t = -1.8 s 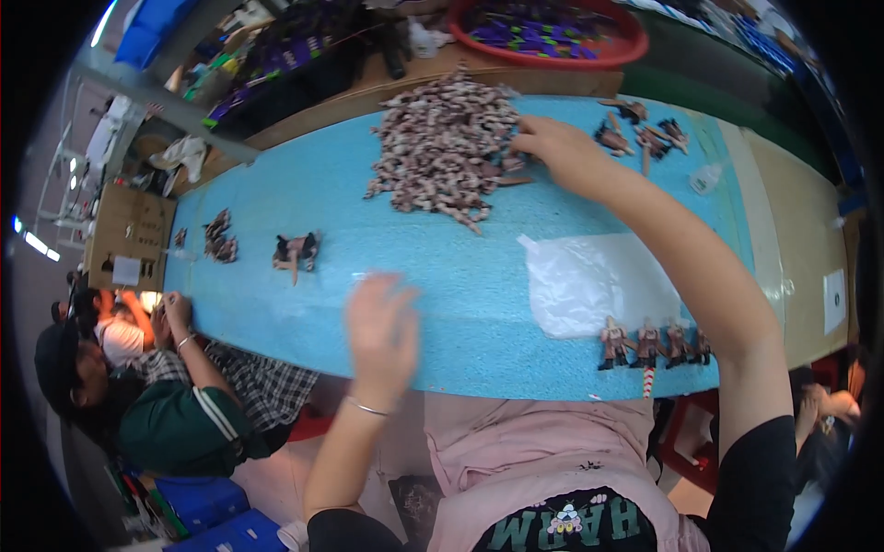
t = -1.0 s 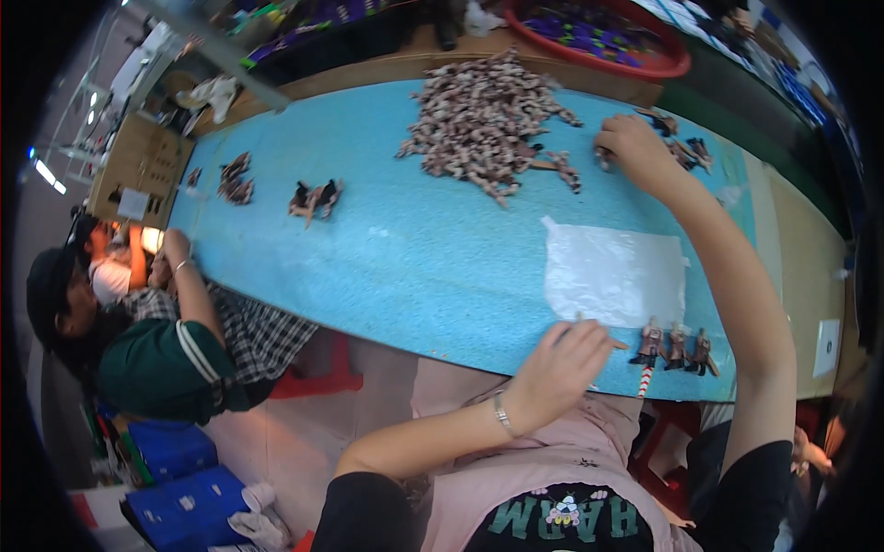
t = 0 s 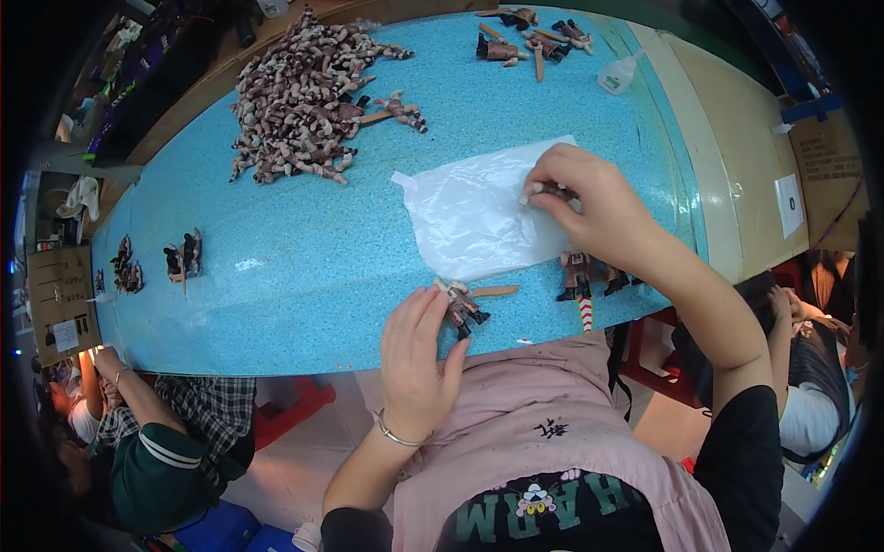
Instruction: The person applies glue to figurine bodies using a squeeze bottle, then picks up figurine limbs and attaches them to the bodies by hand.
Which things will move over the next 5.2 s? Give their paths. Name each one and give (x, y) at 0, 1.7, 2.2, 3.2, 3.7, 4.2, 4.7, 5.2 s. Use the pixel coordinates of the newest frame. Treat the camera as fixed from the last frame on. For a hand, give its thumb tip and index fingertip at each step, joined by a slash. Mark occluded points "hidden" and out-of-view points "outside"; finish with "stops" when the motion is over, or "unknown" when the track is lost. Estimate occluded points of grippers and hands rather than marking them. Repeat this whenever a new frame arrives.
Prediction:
brown figurine body with sword: (460, 306) (449, 338) (475, 381) (463, 371) (310, 302) (192, 245) (159, 251) (159, 251)
beige and brown figurine limb piece: (548, 190) (471, 323) (469, 382) (464, 380) hidden hidden hidden hidden
beige and brown figurine limb piece: (402, 112) (402, 112) (402, 112) (402, 112) (402, 112) (425, 85) (547, 185) (555, 172)
left hand: (458, 342)/(440, 296) (448, 358)/(431, 333) (466, 376)/(469, 353) (473, 406)/(467, 357) (330, 319)/(308, 292) (205, 244)/(189, 227) (570, 313)/(571, 248) (557, 306)/(566, 247)
right hand: (540, 199)/(532, 189) (504, 337)/(497, 317) (491, 373)/(504, 390) (479, 385)/(461, 346) (467, 186)/(448, 156) (425, 94)/(422, 78) (538, 190)/(530, 178) (550, 183)/(541, 176)

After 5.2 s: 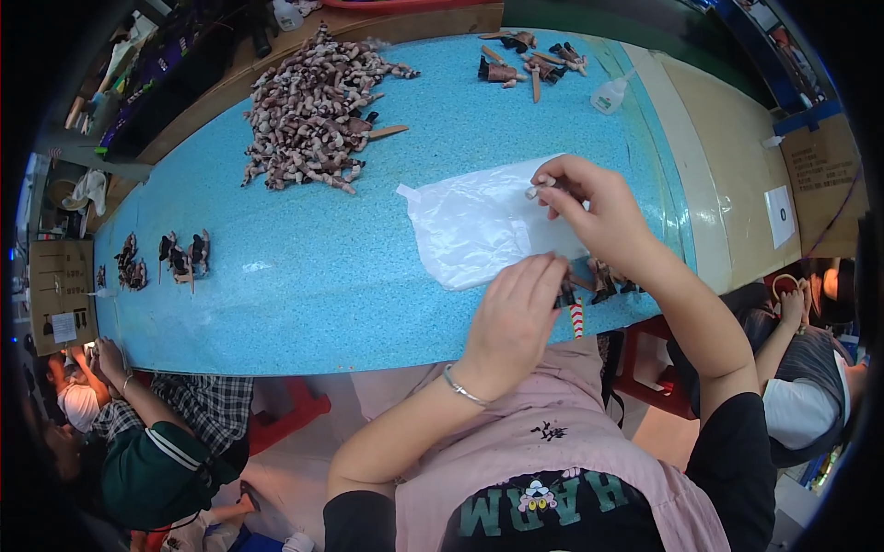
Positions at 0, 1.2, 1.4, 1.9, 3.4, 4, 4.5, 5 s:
brown figurine body with sword: (568, 286) (475, 331) (478, 333) (463, 332) (470, 353) (471, 342) (465, 327) (310, 269)
beige and brown figurine limb piece: (550, 188) (493, 347) (495, 348) (479, 324) (472, 362) (468, 331) (463, 337) hidden
left hand: (551, 314)/(559, 257) (471, 356)/(459, 311) (468, 351)/(464, 322) (446, 350)/(437, 326) (458, 378)/(472, 335) (415, 316)/(471, 310) (445, 341)/(468, 314) (319, 286)/(305, 262)
right hand: (545, 198)/(537, 191) (499, 362)/(487, 342) (496, 360)/(491, 342) (503, 346)/(496, 341) (481, 370)/(463, 322) (467, 318)/(459, 313) (467, 345)/(451, 312) (471, 262)/(441, 236)

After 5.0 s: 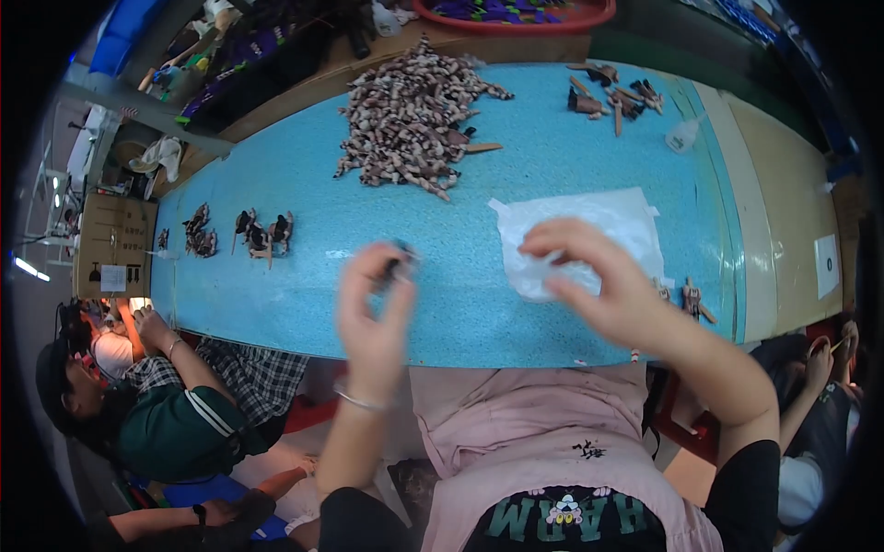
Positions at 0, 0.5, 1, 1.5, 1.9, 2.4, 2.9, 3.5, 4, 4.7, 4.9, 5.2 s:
brown figurine body with sword: (396, 265) (258, 208) stops
brown figurine body with sword: (664, 294) (664, 294) (671, 309) (587, 326) (573, 330) (559, 337) (557, 335) (553, 340) (540, 346) (541, 342) (543, 352) (549, 355)
beige and brown figurine limb piece: (496, 91) (492, 79) (526, 63) (637, 201) (609, 233) (599, 300) (562, 352) (557, 353) (550, 330) (540, 352) (539, 364) (539, 367)
left hand: (406, 281)/(395, 257) (413, 282)/(413, 256) (656, 325)/(667, 281) (574, 352)/(589, 299) (560, 360)/(567, 311) (553, 372)/(545, 310) (553, 373)/(546, 310) (538, 349)/(536, 330) (510, 357)/(506, 336) (538, 356)/(528, 325) (538, 382)/(541, 340) (548, 390)/(543, 347)
right hand: (553, 278)/(530, 250) (498, 83)/(494, 70) (534, 70)/(524, 57) (634, 208)/(633, 192) (604, 237)/(602, 226) (605, 307)/(589, 293) (570, 369)/(560, 345) (566, 367)/(557, 344) (567, 355)/(554, 364) (544, 377)/(550, 341) (545, 376)/(546, 325) (544, 373)/(530, 330)

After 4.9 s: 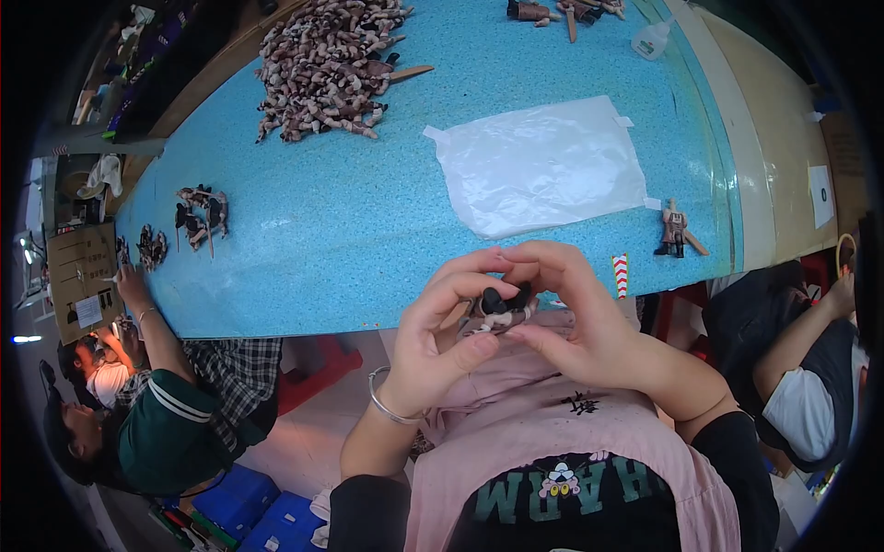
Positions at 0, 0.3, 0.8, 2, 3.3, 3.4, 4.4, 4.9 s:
brown figurine body with sword: (497, 309) (504, 310) (378, 246) hidden (192, 188) stops
brown figurine body with sword: (673, 229) (673, 229) (673, 229) hidden (501, 273) (500, 273) (486, 280) (492, 285)
beige and brown figurine limb piece: hidden hidden hidden hidden (583, 158) (585, 156) (522, 306) (520, 303)
left hand: (502, 341)/(503, 287) (518, 347)/(507, 295) (392, 267)/(375, 235) (631, 272)/(643, 248) (491, 309)/(487, 251) (490, 310)/(485, 251) (509, 327)/(474, 250) (501, 324)/(480, 257)
right hand: (512, 330)/(505, 269) (512, 326)/(486, 278) (500, 306)/(477, 251) (375, 65)/(358, 49) (575, 164)/(568, 150) (576, 165)/(569, 151) (525, 316)/(509, 291) (522, 326)/(507, 299)

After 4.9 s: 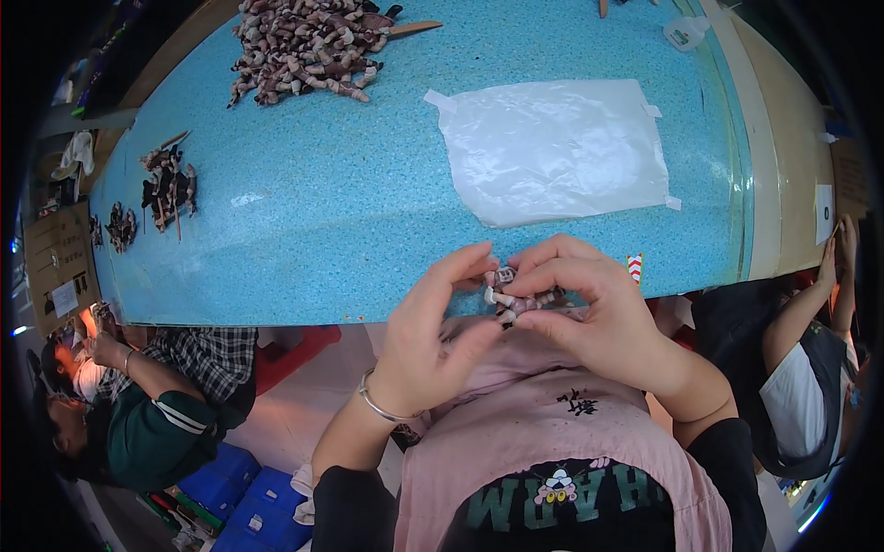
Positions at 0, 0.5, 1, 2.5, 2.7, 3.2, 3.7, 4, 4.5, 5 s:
brown figurine body with sword: (504, 287) (493, 289) (480, 290) (476, 307) (472, 308) (177, 180) (159, 149) stops
beige and brown figurine limb piece: (525, 299) (515, 288) (503, 274) (478, 319) (474, 321) hidden hidden hidden hidden hidden
brown figurine body with sword: outside outside outside outside outside outside outside (552, 2) (458, 270) (382, 235)
brown figurine body with sword: outside outside outside outside outside outside outside (628, 46) (650, 243) (684, 222)
left hand: (501, 322)/(483, 245) (483, 288)/(470, 268) (472, 320)/(444, 305) (487, 355)/(477, 280) (486, 352)/(476, 279) (201, 190)/(177, 169) (523, 4)/outside (522, 8)/outside (465, 254)/(463, 214) (388, 199)/(379, 164)
right hand: (526, 325)/(511, 295) (532, 303)/(531, 250) (531, 275)/(509, 293) (492, 320)/(471, 277) (488, 320)/(468, 274) (524, 287)/(502, 257) outside outside (664, 227)/(646, 205) (706, 201)/(700, 179)

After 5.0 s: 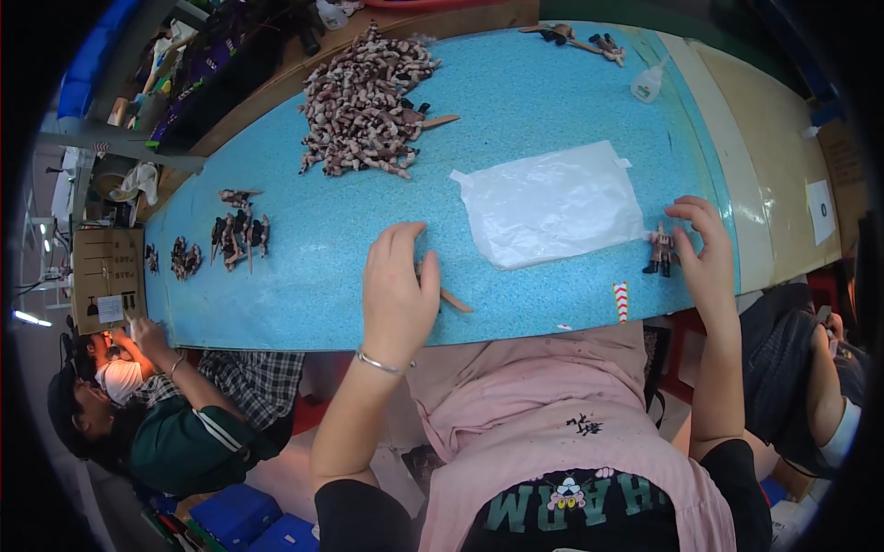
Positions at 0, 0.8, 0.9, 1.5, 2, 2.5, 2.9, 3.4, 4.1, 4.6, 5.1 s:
white plastic sheet: (551, 203) (551, 203) (551, 203) (551, 203) (544, 212) (542, 213) (551, 212) (554, 201) (534, 203) (512, 210) (508, 213)
small piece of white tape: (459, 175) (464, 175) (464, 174) (466, 172) (463, 173) (436, 157) (442, 145) (446, 143) (423, 132) (371, 154) (404, 184)
left hand: (426, 253)/(419, 227) (451, 182)/(454, 174) (454, 178)/(455, 173) (453, 178)/(453, 173) (455, 186)/(453, 176) (432, 168)/(430, 162) (464, 186)/(432, 159) (471, 201)/(438, 156) (444, 202)/(410, 148) (396, 187)/(371, 156) (388, 201)/(398, 200)
right hand: (683, 229)/(674, 212) (621, 150)/(610, 141) (621, 150)/(611, 141) (488, 179)/(484, 171) (481, 180)/(481, 174) (481, 183)/(484, 177) (480, 183)/(481, 177) (534, 152)/(527, 147) (580, 158)/(583, 151) (576, 158)/(581, 151) (570, 158)/(573, 151)

